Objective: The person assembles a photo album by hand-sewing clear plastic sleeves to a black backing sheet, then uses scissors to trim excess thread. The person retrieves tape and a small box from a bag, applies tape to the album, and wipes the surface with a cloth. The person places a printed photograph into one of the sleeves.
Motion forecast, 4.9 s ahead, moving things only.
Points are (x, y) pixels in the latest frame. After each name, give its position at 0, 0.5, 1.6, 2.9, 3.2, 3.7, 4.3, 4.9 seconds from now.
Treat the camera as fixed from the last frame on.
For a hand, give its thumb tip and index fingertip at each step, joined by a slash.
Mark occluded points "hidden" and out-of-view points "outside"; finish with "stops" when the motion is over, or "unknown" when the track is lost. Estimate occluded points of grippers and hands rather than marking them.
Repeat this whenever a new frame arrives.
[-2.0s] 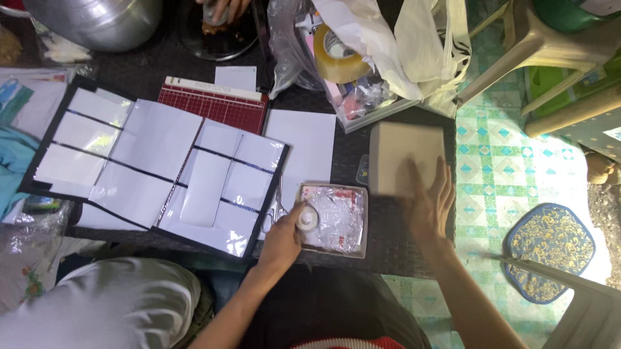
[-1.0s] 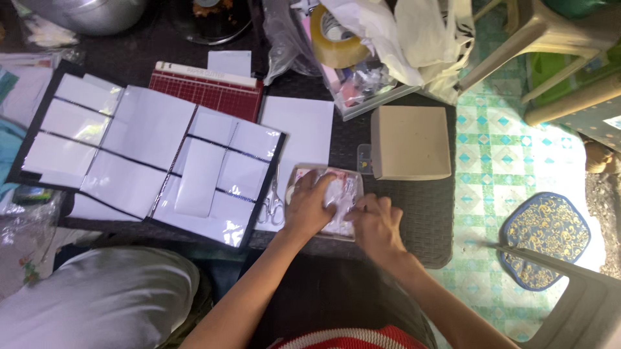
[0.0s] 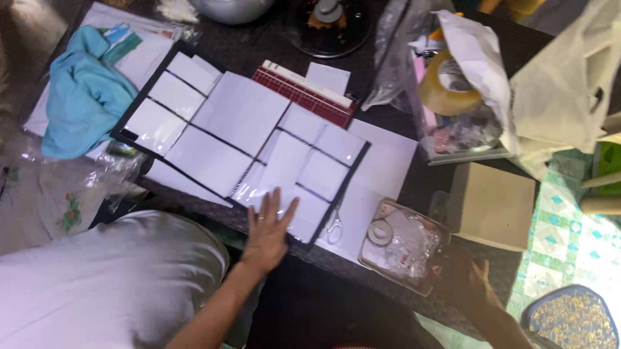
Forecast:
small piece of double-sided tape: hidden hidden (381, 245) (383, 238) (380, 235) (325, 228) (290, 209) (248, 178)
left hand: (271, 237)/(295, 197) (282, 239)/(287, 186) (379, 244)/(380, 245) (379, 242)/(384, 240) (376, 237)/(380, 237) (322, 230)/(320, 234) (284, 210)/(284, 207) (247, 179)/(247, 174)
right hand: (431, 270)/(430, 267) (366, 233)/(370, 228) (388, 256)/(388, 240) (391, 249)/(388, 237) (388, 245)/(385, 231) (392, 221)/(391, 210) (299, 210)/(300, 206) (279, 184)/(280, 171)

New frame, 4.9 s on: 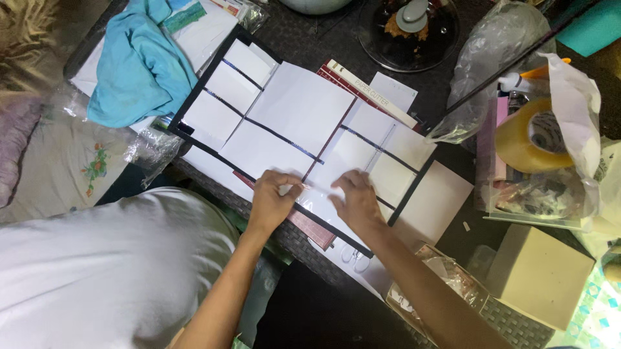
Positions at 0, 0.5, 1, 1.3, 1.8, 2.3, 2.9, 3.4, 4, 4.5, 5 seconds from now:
small piece of double-sided tape: (304, 187) (324, 191) hidden hidden hidden hidden hidden hidden hidden hidden hidden
small piece of double-sided tape: hidden hidden hidden hidden hidden hidden hidden (464, 332) (499, 296) (499, 315) (500, 318)
left hand: (302, 188)/(303, 183) (319, 192)/(320, 188) (320, 193)/(316, 190) (317, 188)/(310, 178) (324, 190)/(310, 173) (316, 189)/(302, 167) (331, 198)/(320, 171) (465, 336)/(456, 329) (493, 304)/(494, 313) (497, 319)/(496, 320) (490, 316)/(488, 317)
right hand: (332, 198)/(336, 185) (343, 178)/(349, 173) (328, 191)/(341, 177) (329, 194)/(342, 182) (472, 278)/(472, 274) (432, 334)/(447, 329) (446, 339)/(455, 336) outside/(464, 337) (503, 310)/(495, 296) (506, 328)/(511, 317) (512, 337)/(515, 324)

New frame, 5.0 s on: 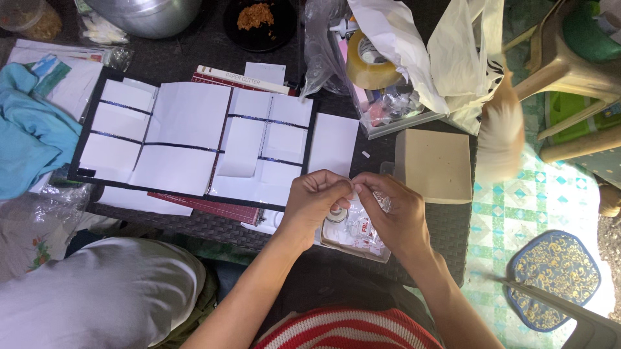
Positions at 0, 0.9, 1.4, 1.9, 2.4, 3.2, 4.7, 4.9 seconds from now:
small piece of double-sided tape: (351, 183) (349, 186) (351, 189) (354, 193) (353, 191) (350, 201) (273, 177) (273, 182)
left hand: (350, 187)/(350, 190) (346, 191)/(349, 193) (347, 195)/(351, 197) (344, 197)/(353, 197) (346, 194)/(353, 196) (342, 208)/(344, 206) (269, 178)/(269, 178) (269, 182)/(268, 181)
right hand: (358, 190)/(357, 180) (359, 196)/(357, 188) (363, 201)/(360, 191) (365, 200)/(363, 191) (363, 199)/(362, 191) (366, 197)/(361, 193) (285, 182)/(293, 179) (280, 187)/(290, 183)

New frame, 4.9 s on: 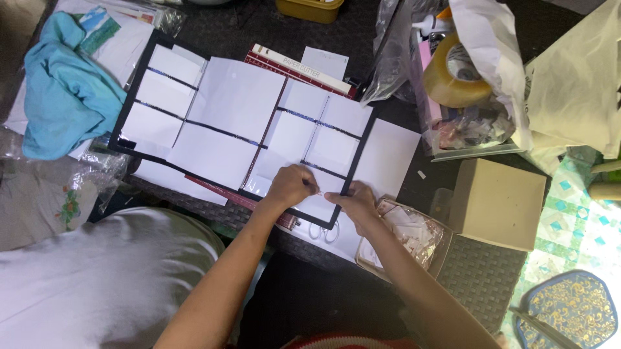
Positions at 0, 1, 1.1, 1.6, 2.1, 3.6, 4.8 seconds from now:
left hand: (315, 190)/(313, 188) (316, 189)/(302, 176) (319, 192)/(300, 176) (320, 185)/(297, 172) (349, 206)/(350, 205) (451, 260)/(447, 259) (445, 258)/(446, 255)
right hand: (325, 196)/(335, 191) (323, 193)/(341, 187) (324, 194)/(339, 189) (421, 269)/(413, 262) (406, 263)/(389, 248) (454, 263)/(448, 253) (455, 268)/(451, 252)

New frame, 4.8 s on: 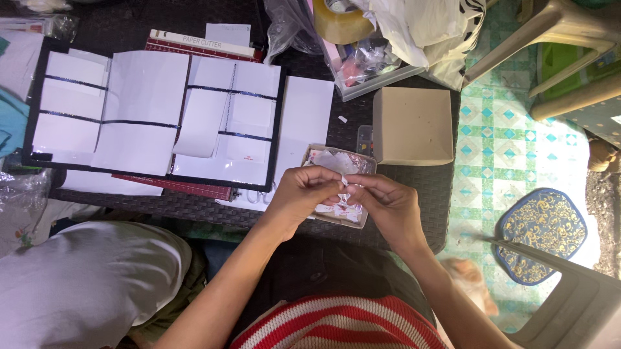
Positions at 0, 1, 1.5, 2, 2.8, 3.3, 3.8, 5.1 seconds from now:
black-edged photo album with clear sleeves: (155, 116) (155, 116) (155, 116) (155, 116) (155, 116) (153, 115) (151, 118) (189, 121)
small piece of double-sided tape: (344, 181) (255, 187) (238, 165) (210, 152) (136, 69) (172, 57) hidden (84, 31)
left hand: (340, 186)/(344, 184) (321, 197)/(315, 201) (311, 176)/(306, 178) (297, 171)/(298, 172) (240, 132)/(243, 131) (244, 126)/(242, 125) (238, 122)/(232, 116) (226, 144)/(219, 114)
right hand: (351, 192)/(347, 179) (326, 197)/(325, 188) (322, 171)/(318, 169) (316, 174)/(317, 164) (258, 128)/(260, 124) (252, 126)/(269, 118) (250, 129)/(264, 121) (290, 140)/(291, 127)

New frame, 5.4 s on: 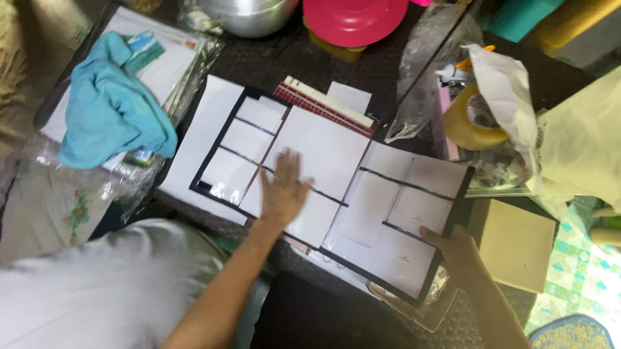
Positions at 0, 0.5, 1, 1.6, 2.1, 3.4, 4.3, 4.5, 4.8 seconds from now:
black-edged photo album with clear sleeves: (330, 192) (348, 202) (348, 201) (291, 180) (332, 175) (318, 192) (308, 196) stops
turquoise cloth: (113, 105) (113, 105) (113, 105) (113, 105) (113, 105) (279, 146) (277, 217) (297, 182) (291, 185)
left hand: (316, 187)/(305, 158) (333, 173)/(326, 142) (248, 143)/(233, 128) (252, 233)/(256, 231) (254, 180)/(261, 173) (293, 176)/(287, 155) (309, 233)/(302, 227) (316, 201)/(309, 189) (308, 200)/(306, 199)
right hand: (423, 231)/(425, 227) (447, 242)/(447, 236) (442, 237)/(450, 231) (330, 148)/(342, 134) (400, 158)/(382, 167) (301, 220)/(302, 192) (306, 211)/(309, 203) (308, 213)/(312, 204) (308, 226)/(319, 180)

